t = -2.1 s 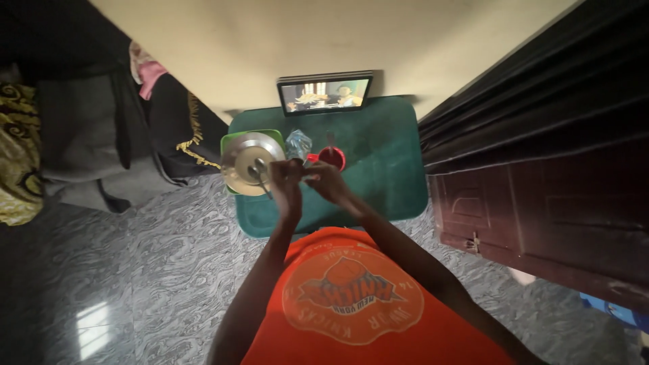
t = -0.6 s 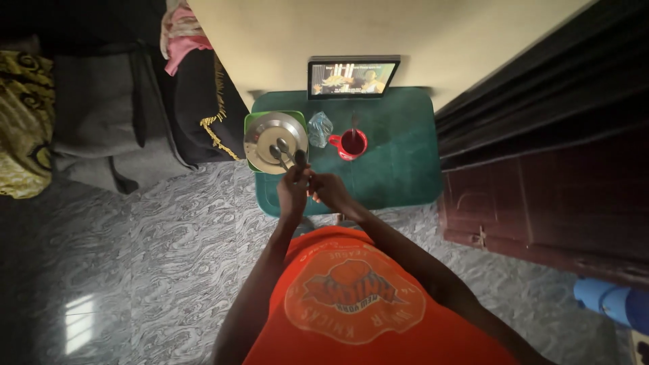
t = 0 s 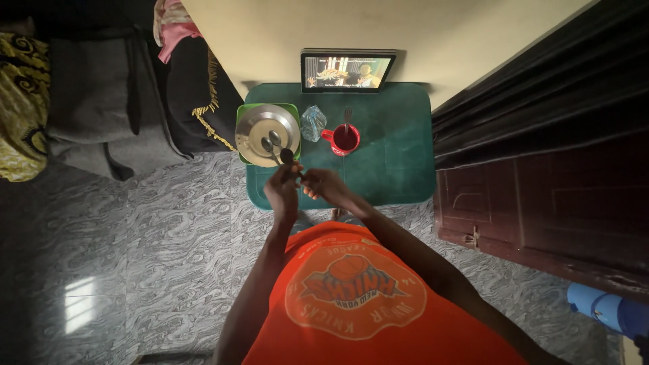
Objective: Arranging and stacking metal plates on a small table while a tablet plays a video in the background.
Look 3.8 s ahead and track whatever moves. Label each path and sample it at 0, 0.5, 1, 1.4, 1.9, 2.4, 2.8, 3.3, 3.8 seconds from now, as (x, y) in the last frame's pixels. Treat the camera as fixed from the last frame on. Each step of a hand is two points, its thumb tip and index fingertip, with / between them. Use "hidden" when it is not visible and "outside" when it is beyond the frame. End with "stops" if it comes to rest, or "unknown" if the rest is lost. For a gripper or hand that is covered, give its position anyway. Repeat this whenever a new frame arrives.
metal spoon: (292, 164) (283, 159) (284, 150) (289, 123) (287, 154) (286, 137) stops
left hand: (291, 173)/(296, 162) (287, 165)/(290, 161) (281, 159)/(285, 154) (275, 171)/(279, 168) (270, 179)/(274, 178) (280, 178)/(284, 176) (295, 180)/(300, 178) (322, 164)/(323, 163) (348, 123)/(325, 111)
right hand: (306, 185)/(302, 184) (301, 183)/(299, 186) (299, 174)/(296, 175) (303, 154)/(305, 146) (306, 172)/(306, 171) (299, 178)/(298, 175) (304, 184)/(304, 188) (325, 171)/(326, 165) (345, 160)/(346, 151)

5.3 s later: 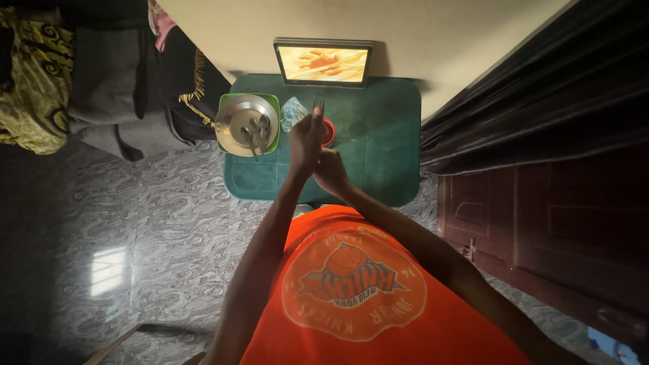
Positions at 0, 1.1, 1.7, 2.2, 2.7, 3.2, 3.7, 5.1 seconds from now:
metal fork: (318, 114) (281, 122) (287, 120) (283, 126) (252, 153) (281, 157) (265, 146) (265, 142)
left hand: (317, 109)/(322, 132) (276, 122)/(288, 143) (285, 118)/(286, 141) (281, 119)/(288, 141) (247, 153)/(267, 172) (276, 151)/(298, 168) (268, 142)/(276, 163) (246, 151)/(252, 157)
right hand: (305, 158)/(309, 160) (291, 157)/(293, 142) (287, 167)/(294, 156) (287, 166)/(294, 161) (283, 185)/(279, 181) (305, 188)/(302, 184) (289, 183)/(293, 186) (272, 157)/(283, 149)

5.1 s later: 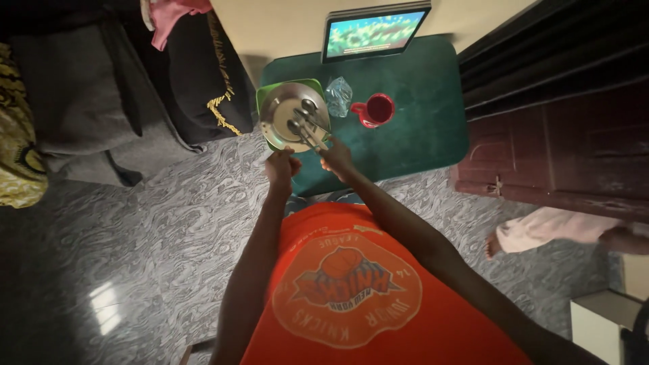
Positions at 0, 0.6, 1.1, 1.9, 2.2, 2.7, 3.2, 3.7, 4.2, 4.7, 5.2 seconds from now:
metal spoon: (299, 134) (302, 130) (299, 126) (299, 126) (299, 126) (310, 127) (330, 135) (346, 113) (380, 101) (374, 98) (354, 117)
metal fork: (313, 135) (329, 108) stops
left hand: (288, 147)/(294, 152) (319, 145)/(321, 149) (328, 154)/(331, 159) (323, 150)/(331, 158) (326, 141)/(327, 148) (327, 140)/(329, 143) (332, 147)/(336, 152) (347, 143)/(351, 147) (370, 134)/(369, 138) (383, 139)/(382, 142) (373, 156)/(374, 158)
right hand: (316, 148)/(323, 137) (324, 175)/(320, 173) (333, 162)/(339, 176) (361, 149)/(368, 173) (351, 160)/(354, 166) (344, 165)/(345, 167) (340, 138)/(344, 149) (348, 133)/(352, 137) (379, 114)/(377, 119) (381, 113)/(383, 119) (366, 122)/(363, 133)

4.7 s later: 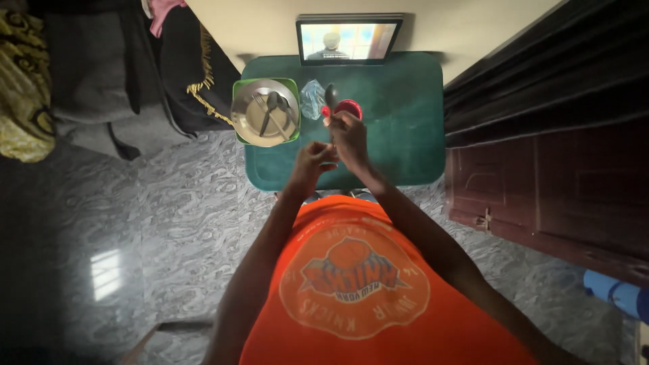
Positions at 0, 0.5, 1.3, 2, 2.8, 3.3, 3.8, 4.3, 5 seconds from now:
metal spoon: (332, 107) (309, 123) (317, 116) (343, 105) (340, 95) (351, 102) (352, 97) (351, 105) (351, 105)
left hand: (329, 145)/(332, 149) (318, 161)/(321, 163) (324, 155)/(322, 158) (335, 139)/(333, 143) (330, 105)/(324, 91) (338, 118)/(331, 98) (338, 127)/(334, 106) (305, 161)/(304, 155) (284, 149)/(285, 143)
right hand: (326, 120)/(329, 126) (308, 127)/(309, 137) (312, 120)/(317, 130) (331, 109)/(335, 111) (344, 95)/(340, 94) (343, 108)/(343, 101) (337, 121)/(336, 115) (312, 158)/(310, 159) (300, 165)/(297, 158)

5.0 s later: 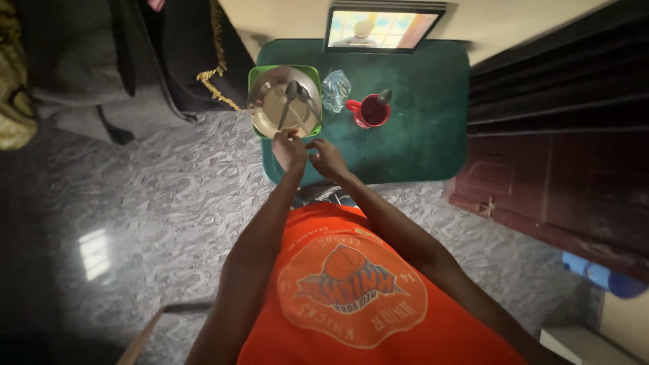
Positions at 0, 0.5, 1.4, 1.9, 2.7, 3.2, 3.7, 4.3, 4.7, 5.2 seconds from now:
metal spoon: (288, 100) (295, 96) (290, 94) (293, 97) (308, 108) (326, 115) (349, 133) (339, 138) (346, 133) (335, 127)
left hand: (294, 136)/(294, 130) (303, 129)/(301, 122) (309, 123)/(304, 110) (313, 124)/(309, 112) (303, 121)/(314, 119) (324, 128)/(322, 128) (345, 143)/(341, 142) (340, 150)/(346, 148) (347, 140)/(351, 137) (344, 139)/(346, 139)
right hand: (310, 155)/(307, 146) (307, 154)/(307, 140) (311, 157)/(311, 145) (307, 130)/(310, 124) (311, 127)/(315, 125) (329, 131)/(326, 123) (340, 148)/(338, 134) (339, 150)/(330, 137) (350, 141)/(342, 129) (343, 139)/(336, 128)

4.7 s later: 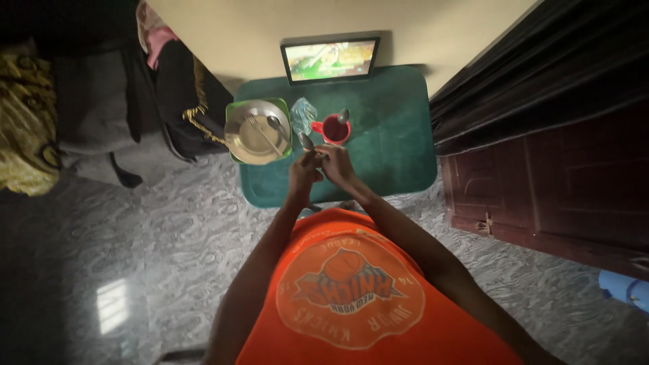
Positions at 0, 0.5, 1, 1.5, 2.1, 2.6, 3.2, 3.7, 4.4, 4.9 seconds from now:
metal spoon: (342, 120) (342, 120) (342, 120) (342, 120) (342, 120) (337, 106) (336, 109) (335, 111) (327, 106) (327, 106)
metal spoon: (308, 148) (302, 145) (299, 146) (321, 131) (330, 112) hidden hidden hidden (333, 109) (333, 109)
left hand: (317, 156)/(322, 154) (315, 156)/(317, 156) (312, 157)/(313, 158) (322, 138)/(319, 136) (324, 108)/(325, 101) (321, 119)/(328, 112) (324, 122)/(330, 114) (331, 124)/(332, 121) (315, 139)/(315, 133) (287, 155)/(287, 147)
right hand: (320, 157)/(311, 147) (316, 157)/(308, 148) (314, 159)/(307, 148) (331, 145)/(327, 138) (327, 119)/(327, 116) (333, 121)/(343, 109) (328, 127)/(338, 105) (334, 129)/(340, 111) (323, 134)/(323, 130) (295, 150)/(296, 147)

